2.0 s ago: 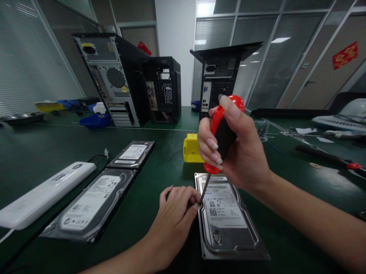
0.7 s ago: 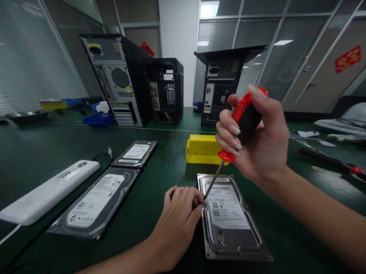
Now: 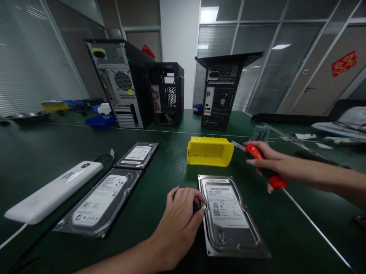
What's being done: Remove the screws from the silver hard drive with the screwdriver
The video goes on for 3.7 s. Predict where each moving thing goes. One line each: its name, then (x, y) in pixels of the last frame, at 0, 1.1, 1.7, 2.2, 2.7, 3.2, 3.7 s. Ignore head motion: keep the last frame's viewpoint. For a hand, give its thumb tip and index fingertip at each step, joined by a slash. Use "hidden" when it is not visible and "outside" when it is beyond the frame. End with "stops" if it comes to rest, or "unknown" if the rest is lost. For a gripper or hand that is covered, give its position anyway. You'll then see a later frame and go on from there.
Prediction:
red and black screwdriver: (269, 172) hidden (287, 190) stops
right hand: (247, 158)/(245, 145) (243, 175)/(234, 172) (200, 166)/(198, 160) unknown

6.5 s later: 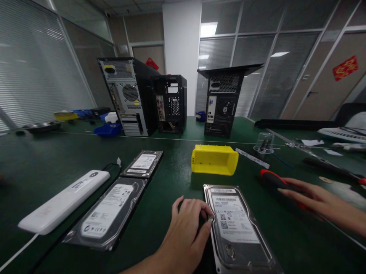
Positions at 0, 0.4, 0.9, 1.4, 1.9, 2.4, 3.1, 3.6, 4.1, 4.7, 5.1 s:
red and black screwdriver: (281, 186) (280, 151) (210, 169) (211, 174) (213, 166) (207, 163) (208, 162) (209, 161) (218, 166) (215, 167) (223, 166)
right hand: (285, 188)/(282, 181) (251, 162)/(246, 154) (210, 175)/(201, 158) (213, 179)/(202, 163) (208, 173)/(206, 169) (202, 169)/(203, 166) unknown

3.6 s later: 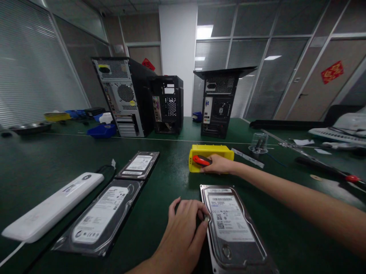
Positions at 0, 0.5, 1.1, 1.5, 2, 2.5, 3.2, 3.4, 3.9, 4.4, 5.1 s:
red and black screwdriver: (206, 161) (215, 167) (212, 168) (220, 166) (228, 172) (224, 173) (230, 169) (259, 194) (271, 208) stops
right hand: (203, 169)/(203, 168) (209, 174)/(209, 170) (206, 174)/(207, 171) (212, 172)/(214, 172) (221, 179)/(220, 177) (218, 181)/(219, 180) (218, 180)/(224, 183) (241, 204)/(248, 210) (249, 211)/(260, 223) (248, 213)/(250, 214) (245, 213)/(249, 215)

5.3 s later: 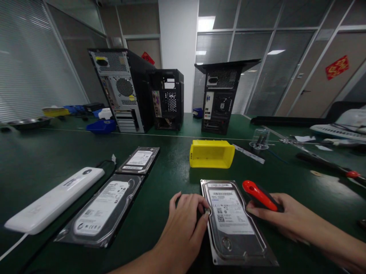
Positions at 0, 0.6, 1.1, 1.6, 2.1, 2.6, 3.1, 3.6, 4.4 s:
red and black screwdriver: (271, 202) (270, 202) (276, 209) (276, 210) (277, 206) (277, 206) (278, 208) (275, 209) (276, 215)
right hand: (245, 209)/(249, 213) (249, 204)/(250, 211) (249, 213)/(252, 216) (250, 213)/(252, 219) (251, 210)/(254, 214) (252, 210)/(253, 215) (251, 213)/(251, 218) (251, 210)/(251, 216) (262, 219)/(252, 208)

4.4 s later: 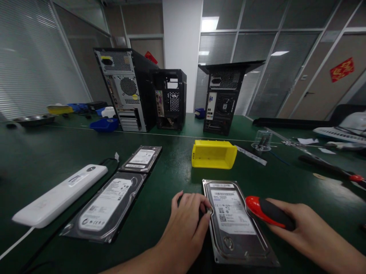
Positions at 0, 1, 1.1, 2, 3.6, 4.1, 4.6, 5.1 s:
red and black screwdriver: (278, 217) (279, 240) (278, 239) (285, 245) (365, 158) (304, 157) (306, 156) (303, 157)
left hand: (208, 213)/(212, 213) (206, 216)/(210, 206) (207, 216)/(210, 206) (207, 215)/(210, 206) (277, 248)/(258, 208) outside/(267, 210) outside/(263, 209) outside/(259, 213)
right hand: (264, 220)/(253, 209) (285, 228)/(256, 218) (287, 229)/(255, 217) (290, 244)/(254, 218) outside/(317, 127) (320, 128)/(294, 141) (321, 133)/(289, 139) (321, 137)/(286, 143)

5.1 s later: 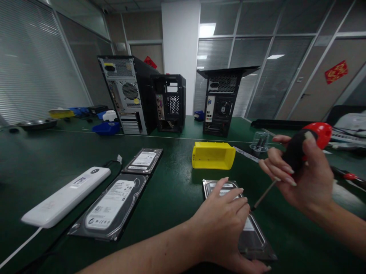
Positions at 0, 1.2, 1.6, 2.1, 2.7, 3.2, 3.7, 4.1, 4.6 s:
red and black screwdriver: (293, 156) (282, 158) (285, 160) (284, 160) (286, 158) (287, 158) (286, 161) (284, 164) (277, 162)
left hand: outside/(257, 210) outside/(266, 217) outside/(265, 216) unknown
right hand: (307, 137)/(277, 143) (282, 149)/(267, 145) (282, 150)/(269, 147) (286, 152)/(272, 148) (285, 152)/(272, 148) (286, 151)/(273, 148) (284, 153)/(272, 149) (275, 156)/(273, 157) (279, 153)/(261, 147)

